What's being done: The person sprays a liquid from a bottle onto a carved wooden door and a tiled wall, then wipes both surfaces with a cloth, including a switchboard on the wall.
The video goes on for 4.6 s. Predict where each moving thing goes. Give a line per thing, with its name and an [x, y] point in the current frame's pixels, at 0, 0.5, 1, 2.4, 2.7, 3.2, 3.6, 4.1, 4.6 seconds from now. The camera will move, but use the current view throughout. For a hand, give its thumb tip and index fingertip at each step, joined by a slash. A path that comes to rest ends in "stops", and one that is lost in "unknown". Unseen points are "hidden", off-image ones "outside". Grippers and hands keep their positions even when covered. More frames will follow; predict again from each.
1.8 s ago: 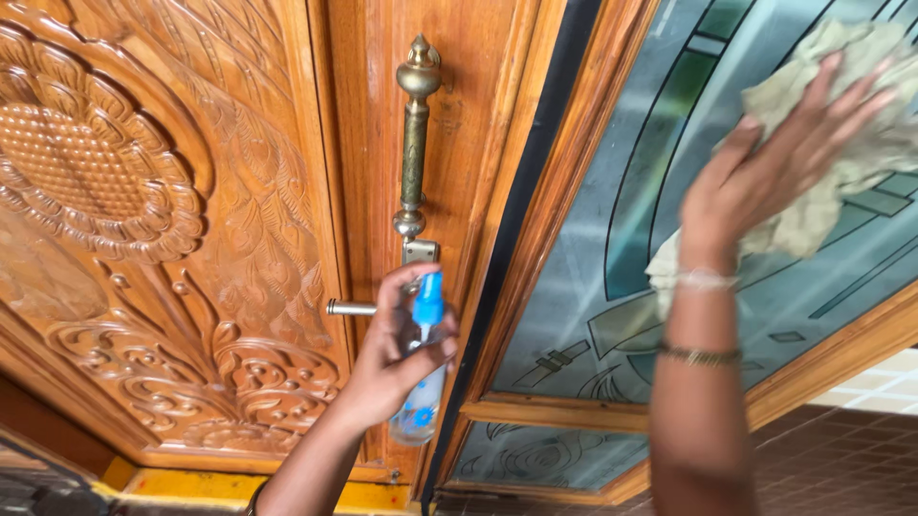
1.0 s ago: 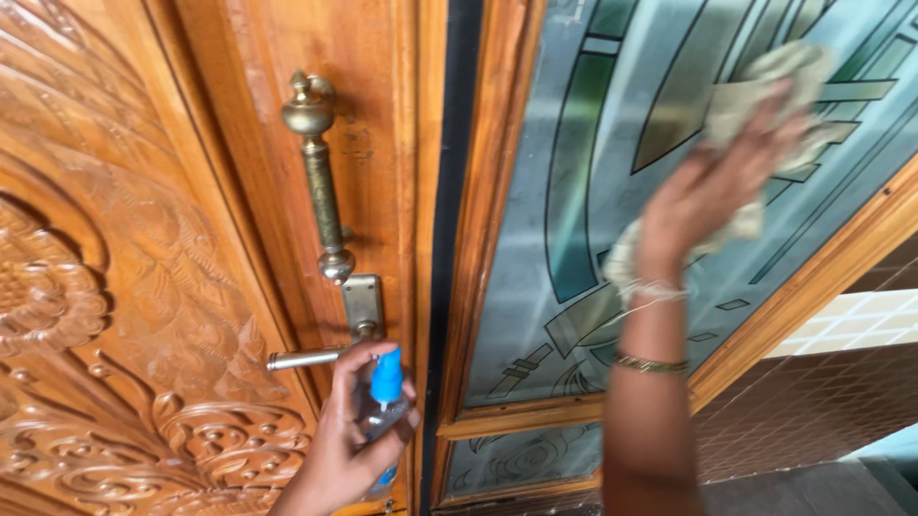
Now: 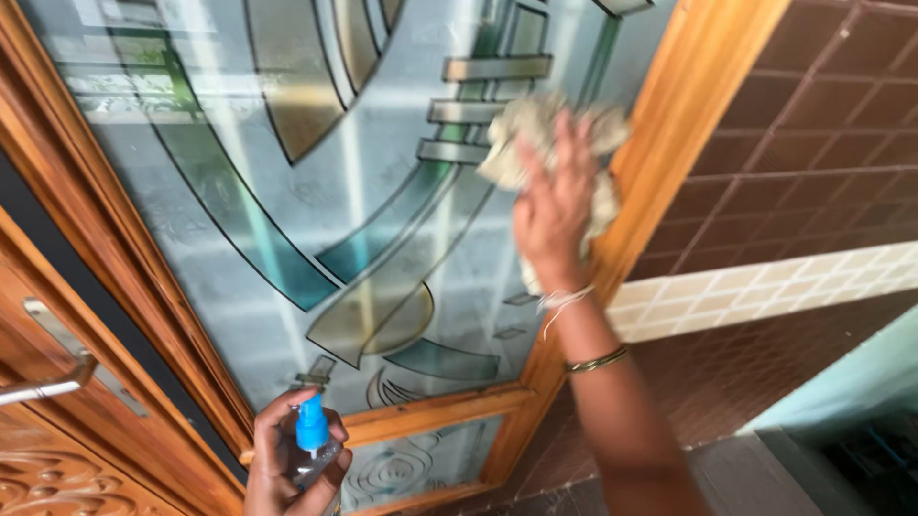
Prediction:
clear spray bottle with blue nozzle: [313, 456] outside [682, 318] [741, 177] [686, 284] [633, 347] [630, 359] [626, 401] [646, 403]
beige cleaning cloth: [552, 165] [511, 351] [727, 404] [842, 321] [895, 102] [817, 167] [813, 102] [656, 280] [692, 204]
left hand: [349, 454]/[311, 394] outside/[330, 505] [689, 320]/[685, 271] [726, 184]/[768, 127] [687, 282]/[689, 233] [642, 342]/[619, 303] [637, 353]/[614, 316] [633, 390]/[605, 356] [655, 397]/[628, 361]
right hand: [536, 187]/[525, 137] [515, 366]/[503, 333] [749, 395]/[738, 378] [879, 302]/[861, 271] [857, 135]/[898, 101] [792, 175]/[794, 140] [754, 112]/[778, 59] [642, 283]/[624, 283] [659, 203]/[665, 167]

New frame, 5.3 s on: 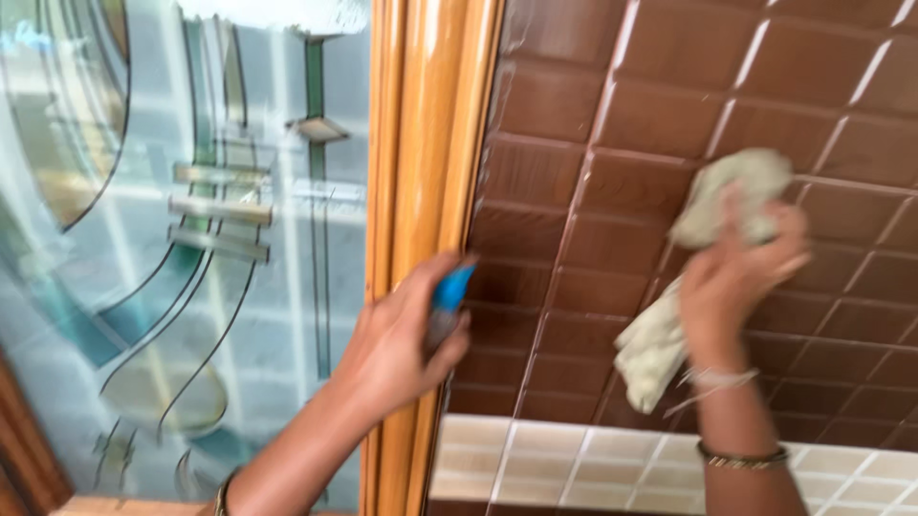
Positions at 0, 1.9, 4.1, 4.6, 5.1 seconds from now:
clear spray bottle with blue nozzle: [445, 308] outside outside outside outside
beige cleaning cloth: [710, 244] outside outside outside outside
left hand: [458, 329]/[451, 258] outside outside unknown
right hand: [714, 254]/[717, 204] outside outside outside outside

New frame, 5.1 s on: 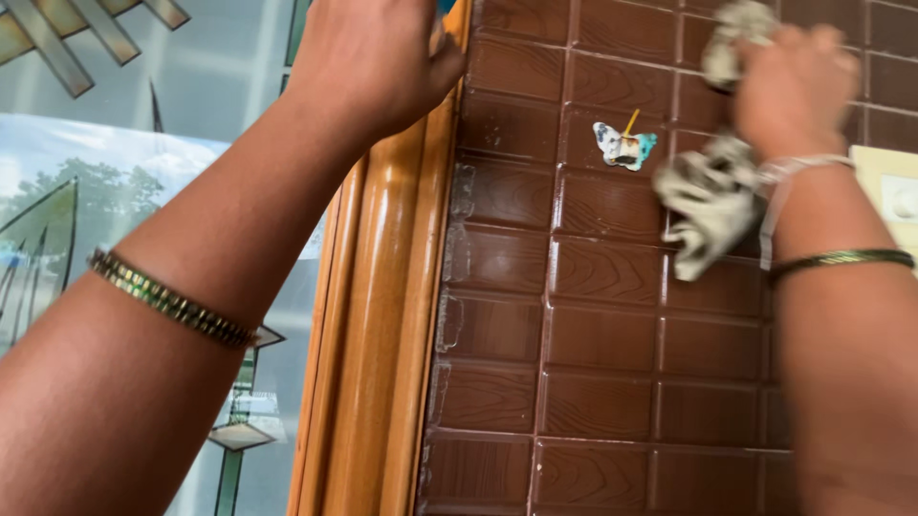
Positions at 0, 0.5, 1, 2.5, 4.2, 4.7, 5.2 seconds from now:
clear spray bottle with blue nozzle: [534, 28] [582, 39] [735, 14] [636, 179] hidden hidden [867, 98]
beige cleaning cloth: [720, 158] [701, 131] [747, 151] [699, 351] outside [892, 171] outside
right hand: [751, 74]/[742, 54] [700, 110]/[655, 68] [722, 112]/[731, 90] [642, 349]/[615, 323] outside [908, 132]/[885, 105] [898, 146]/[866, 123]

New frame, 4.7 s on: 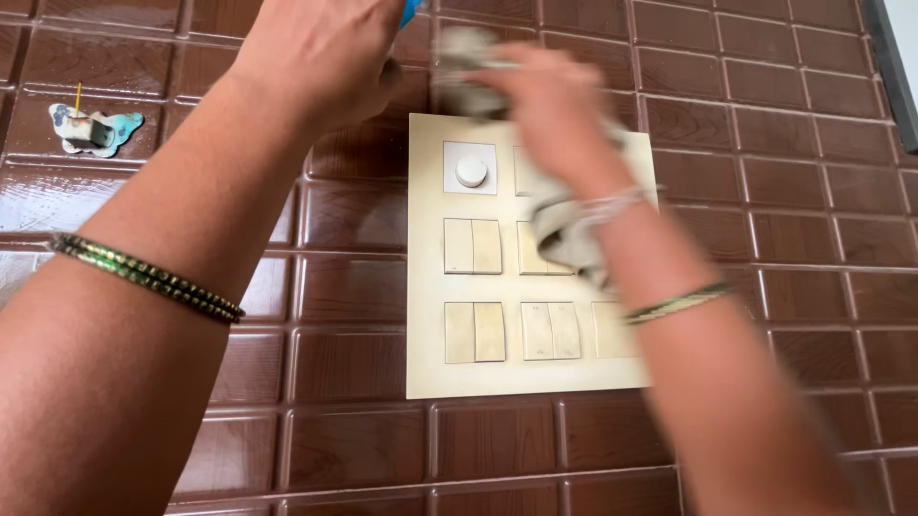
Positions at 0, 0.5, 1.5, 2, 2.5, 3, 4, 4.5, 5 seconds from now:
clear spray bottle with blue nozzle: hidden [366, 58] [313, 307] outside outside outside outside hidden hidden
beige cleaning cloth: [531, 151] [554, 138] [881, 321] [665, 505] outside outside outside outside outside
right hand: [528, 106]/[494, 80] [504, 121]/[459, 98] [877, 276]/[854, 228] [660, 474]/[637, 409] [639, 472]/[614, 417] [591, 503]/[594, 432] outside outside/[530, 460] outside

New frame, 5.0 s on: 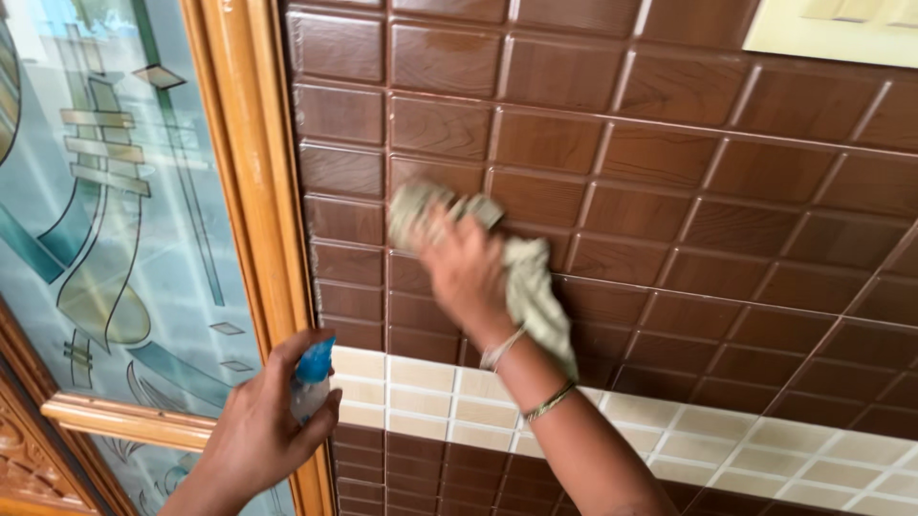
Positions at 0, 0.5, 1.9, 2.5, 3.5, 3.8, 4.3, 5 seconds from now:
clear spray bottle with blue nozzle: [310, 386] [268, 439] outside outside [294, 420] [281, 448] [256, 511] outside
beige cleaning cloth: [488, 258] [613, 156] [386, 350] [388, 376] [439, 332] [403, 356] [389, 440] [374, 408]
left hand: [333, 401]/[318, 329] [298, 452]/[277, 375] outside/[288, 487] outside/[276, 488] [311, 429]/[282, 392] [299, 451]/[267, 418] [276, 511]/[239, 477] outside/[214, 508]
right hand: [443, 251]/[417, 232] [603, 113]/[608, 68] [368, 361]/[338, 347] [382, 361]/[367, 348] [434, 311]/[413, 308] [394, 354]/[363, 341] [372, 427]/[360, 413] [377, 400]/[364, 394]

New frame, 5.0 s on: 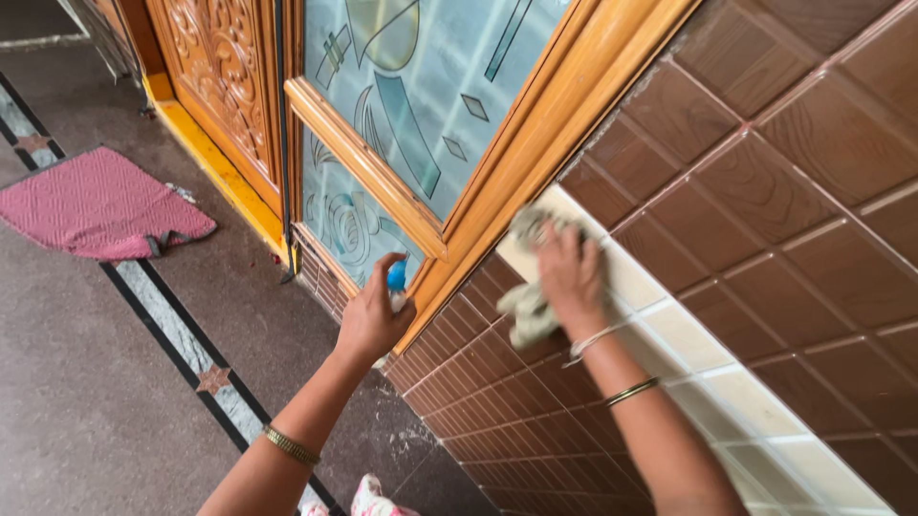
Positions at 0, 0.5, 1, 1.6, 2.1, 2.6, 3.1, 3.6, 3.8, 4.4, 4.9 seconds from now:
clear spray bottle with blue nozzle: [396, 292] [401, 292] [430, 300] [424, 305] [420, 313] [415, 325] [428, 328] [458, 353] [507, 370] [593, 447] [620, 468]
beige cleaning cloth: [545, 265] [531, 294] [606, 288] [554, 261] [629, 353] [576, 324] [594, 365] [624, 385] [725, 469] [666, 381] [787, 498]
left hand: [411, 298]/[398, 254] [416, 299]/[402, 253] [441, 311]/[435, 263] [436, 317]/[426, 268] [430, 322]/[423, 272] [427, 336]/[417, 285] [440, 337]/[432, 291] [472, 365]/[466, 315] [519, 380]/[514, 331] [607, 456]/[599, 405] [632, 476]/[629, 425]
right hand: [552, 261]/[543, 247] [534, 284]/[527, 275] [611, 282]/[596, 263] [555, 251]/[544, 234] [633, 346]/[615, 316] [576, 320]/[567, 301] [592, 358]/[575, 328] [635, 385]/[619, 360] [721, 468]/[714, 441] [663, 374]/[652, 346] [766, 489]/[777, 461]

